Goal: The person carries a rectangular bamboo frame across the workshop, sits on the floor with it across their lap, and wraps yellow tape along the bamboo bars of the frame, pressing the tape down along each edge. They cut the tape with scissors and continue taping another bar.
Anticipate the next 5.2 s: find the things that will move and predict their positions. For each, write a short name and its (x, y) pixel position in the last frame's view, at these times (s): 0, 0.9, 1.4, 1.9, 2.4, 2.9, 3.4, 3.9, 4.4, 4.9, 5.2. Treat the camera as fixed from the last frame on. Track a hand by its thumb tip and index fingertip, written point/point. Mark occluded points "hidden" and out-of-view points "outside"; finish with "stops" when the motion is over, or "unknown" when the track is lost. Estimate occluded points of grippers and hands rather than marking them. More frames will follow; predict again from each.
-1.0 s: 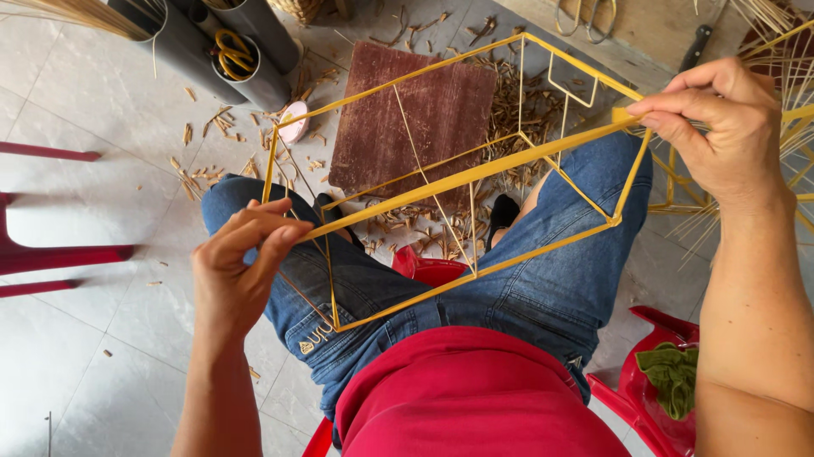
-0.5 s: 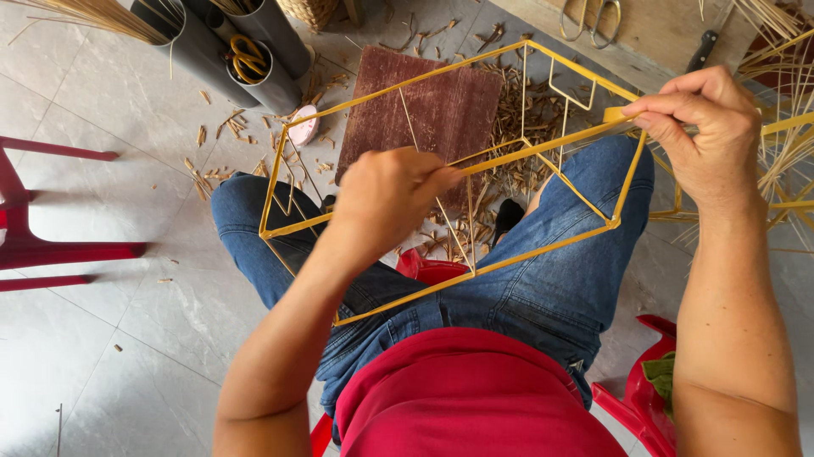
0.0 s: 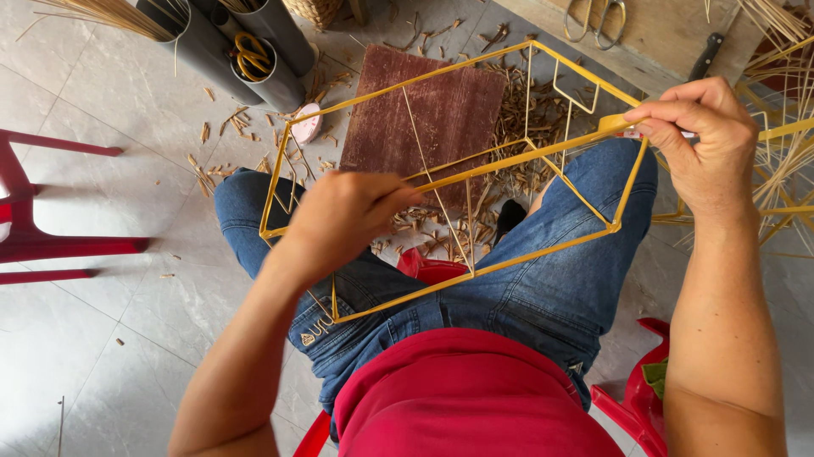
rectangular bamboo frame: (452, 182) (453, 182) (453, 177) (452, 146) (473, 125) (455, 122) (458, 110) (457, 115) (447, 126) (436, 131) (429, 132)
roll of yellow tape: (636, 126) (633, 138) (634, 150) (633, 171) (618, 174) (622, 171) (670, 164) (674, 158) (691, 148) (692, 147) (701, 133)
large metal scissors: (595, 18) (595, 18) (595, 18) (595, 18) (595, 18) (595, 18) outside (666, 112) (614, 294) (613, 269) (613, 261)
left hand: (414, 200)/(402, 204) (619, 129)/(595, 127) (648, 115)/(631, 120) (630, 163)/(594, 169) (618, 151)/(610, 129) (616, 188)/(616, 175) (618, 191)/(627, 178) (611, 189)/(635, 174) (618, 180)/(647, 159) (623, 180)/(652, 159) (634, 171)/(662, 146)
right hand: (639, 118)/(639, 109) (673, 121)/(633, 115) (602, 152)/(637, 106) (621, 181)/(630, 150) (616, 186)/(636, 158) (721, 125)/(711, 95) (572, 27)/outside (650, 143)/(663, 117) (591, 321)/(605, 274) (581, 284)/(606, 237) (583, 280)/(607, 235)

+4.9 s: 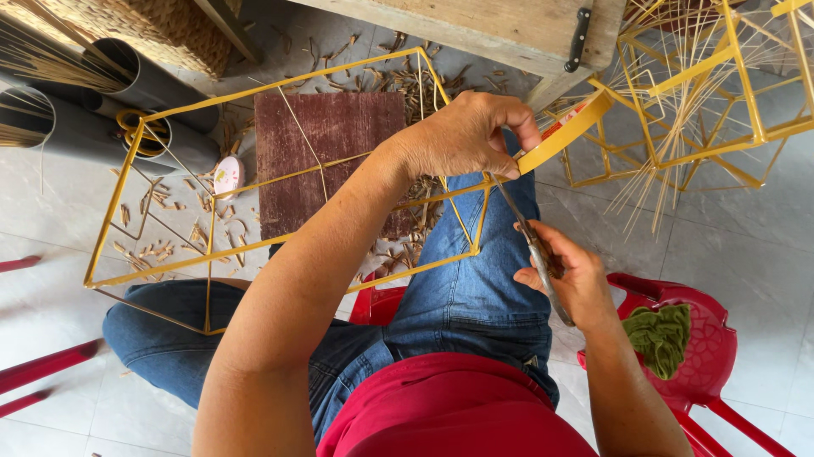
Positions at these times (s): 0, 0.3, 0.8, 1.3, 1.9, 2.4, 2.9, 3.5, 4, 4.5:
rectangular bamboo frame: (295, 193) (292, 194) (289, 203) (304, 198) (294, 173) (371, 63) (309, 232) stops
roll of yellow tape: (562, 132) (565, 117) (363, 127) (100, 140) (140, 167) (91, 258) (53, 271) (79, 440) (447, 393) (405, 342)
large metal scissors: (537, 256) (534, 248) (530, 179) (502, 142) (531, 108) (396, 248) (300, 378) (455, 378) (536, 422) (515, 399)
right hand: (511, 280)/(523, 227) (513, 275)/(524, 224) (503, 174)/(534, 145) (487, 159)/(499, 129) (503, 122)/(524, 94) (411, 221)/(429, 196) (339, 355)/(326, 334) (432, 347)/(441, 310) (527, 393)/(496, 324) (490, 363)/(481, 300)

